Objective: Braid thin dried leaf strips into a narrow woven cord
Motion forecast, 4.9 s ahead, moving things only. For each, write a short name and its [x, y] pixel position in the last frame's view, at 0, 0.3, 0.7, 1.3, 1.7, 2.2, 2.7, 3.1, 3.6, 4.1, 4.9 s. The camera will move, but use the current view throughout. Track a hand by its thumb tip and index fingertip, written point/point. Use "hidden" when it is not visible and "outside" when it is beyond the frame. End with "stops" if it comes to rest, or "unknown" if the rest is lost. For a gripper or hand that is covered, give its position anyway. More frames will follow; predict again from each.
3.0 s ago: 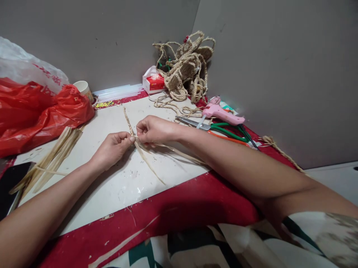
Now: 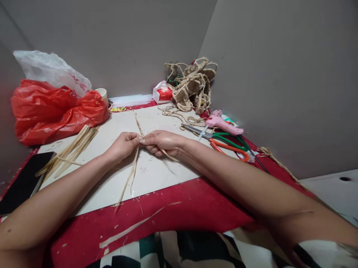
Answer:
left hand: [147, 138]/[141, 145] [145, 138]/[144, 146] [143, 144]/[144, 149] [153, 146]/[153, 147] [139, 137]/[141, 139] [143, 141]/[143, 146] [144, 139]/[145, 147] [147, 141]/[144, 147] [146, 141]/[139, 146] [146, 140]/[144, 144] [146, 143]/[146, 148]
right hand: [138, 142]/[148, 144] [139, 137]/[149, 146] [143, 140]/[144, 144] [143, 143]/[150, 144] [142, 141]/[143, 143] [143, 143]/[144, 145] [145, 143]/[145, 148] [147, 143]/[149, 149] [143, 144]/[144, 153] [144, 155]/[154, 163] [141, 140]/[149, 146]

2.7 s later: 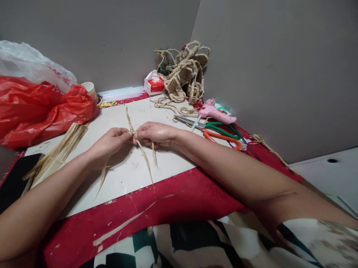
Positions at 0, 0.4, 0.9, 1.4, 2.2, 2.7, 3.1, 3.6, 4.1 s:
braided dried leaf cord: [134, 134] [134, 136] [133, 134] [133, 133] [132, 134] [134, 134] [133, 135] [132, 138] [131, 141]
thin dried leaf strip: [62, 162] [62, 162] [62, 162] [62, 162] [62, 162] [62, 162] [62, 162] [62, 162] [42, 178]
left hand: [134, 135]/[135, 143] [137, 136]/[135, 143] [136, 137]/[129, 143] [136, 136]/[134, 140] [136, 139]/[137, 144] [143, 144]/[145, 145] [137, 141]/[136, 148] [97, 130]/[89, 134] [64, 162]/[58, 166]
right hand: [135, 139]/[136, 144] [138, 138]/[140, 144] [134, 140]/[136, 149] [133, 152]/[144, 160] [132, 137]/[139, 141] [133, 140]/[140, 141] [133, 142]/[140, 141] [131, 143]/[131, 145] [130, 146]/[130, 147]

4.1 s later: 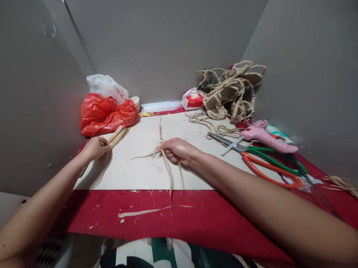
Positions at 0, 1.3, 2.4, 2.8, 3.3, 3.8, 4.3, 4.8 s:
thin dried leaf strip: [103, 155] [137, 165] [132, 177] [135, 169] [139, 166] hidden hidden hidden
left hand: [112, 150]/[108, 151] [164, 145]/[158, 143] [158, 146]/[157, 150] [162, 143]/[159, 147] [166, 145]/[160, 148] [166, 145]/[161, 149] [165, 145]/[158, 150] [164, 143]/[158, 149]
right hand: [160, 149]/[160, 150] [162, 146]/[164, 149] [160, 147]/[167, 147] [162, 145]/[169, 146] [163, 148]/[170, 151] [165, 148]/[167, 153] [163, 147]/[164, 151] [158, 157]/[159, 158]

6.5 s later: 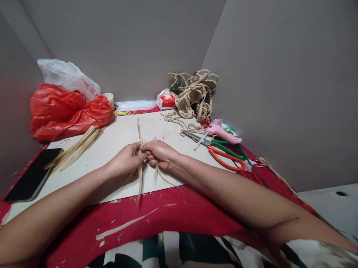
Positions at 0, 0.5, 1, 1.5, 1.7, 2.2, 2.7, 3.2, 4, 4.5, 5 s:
left hand: [145, 154]/[147, 154] [143, 146]/[140, 151] [144, 148]/[140, 154] [144, 148]/[139, 154] [145, 148]/[138, 155] [146, 147]/[139, 151] [142, 151]/[140, 157] [145, 166]/[142, 168] [143, 148]/[135, 153] [146, 146]/[141, 153] [144, 149]/[139, 153]
right hand: [141, 150]/[147, 150] [141, 147]/[141, 150] [143, 150]/[146, 156] [145, 155]/[149, 162] [141, 164]/[145, 170] [143, 138]/[147, 147] [141, 148]/[147, 153] [141, 152]/[144, 154] [142, 152]/[145, 157] [146, 149]/[148, 156] [144, 152]/[147, 161]

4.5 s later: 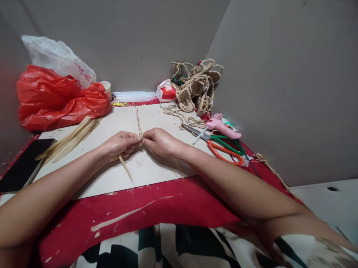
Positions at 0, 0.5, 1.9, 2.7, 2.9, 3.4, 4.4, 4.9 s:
broad dried leaf strip: hidden hidden hidden hidden hidden hidden [82, 147] [87, 136]
left hand: [144, 139]/[139, 145] [141, 142]/[137, 145] [139, 145]/[140, 149] [139, 138]/[139, 143] [140, 142]/[138, 150] [142, 142]/[138, 149] unknown
right hand: [144, 142]/[145, 149] [142, 144]/[145, 153] [140, 140]/[144, 145] [138, 143]/[140, 147] [139, 145]/[139, 150] [146, 147]/[149, 154] [81, 127]/[87, 131] [80, 125]/[77, 120]

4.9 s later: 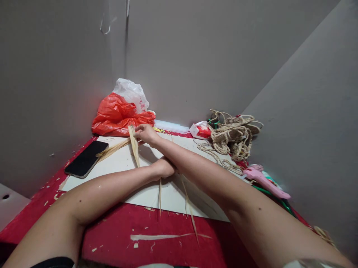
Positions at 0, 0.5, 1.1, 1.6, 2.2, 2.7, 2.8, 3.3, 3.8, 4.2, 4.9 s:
braided dried leaf cord: hidden [177, 168] [179, 167] [178, 167] [179, 167] [180, 170] [181, 171] [182, 159] [183, 158] stops
broad dried leaf strip: [134, 146] [122, 149] stops
tapered dried leaf strip: hidden [137, 148] [144, 145] [145, 153] [142, 150] [186, 159] [194, 170] [184, 189] [182, 191] [173, 190] [197, 181]
right hand: [134, 136]/[135, 132] [137, 135]/[142, 138] [145, 136]/[146, 136] [151, 136]/[150, 134] [150, 153]/[142, 153] [180, 148]/[183, 146] [189, 162]/[193, 164] [182, 186]/[187, 190] [181, 175]/[185, 179] [178, 174]/[184, 181] [202, 165]/[204, 170]

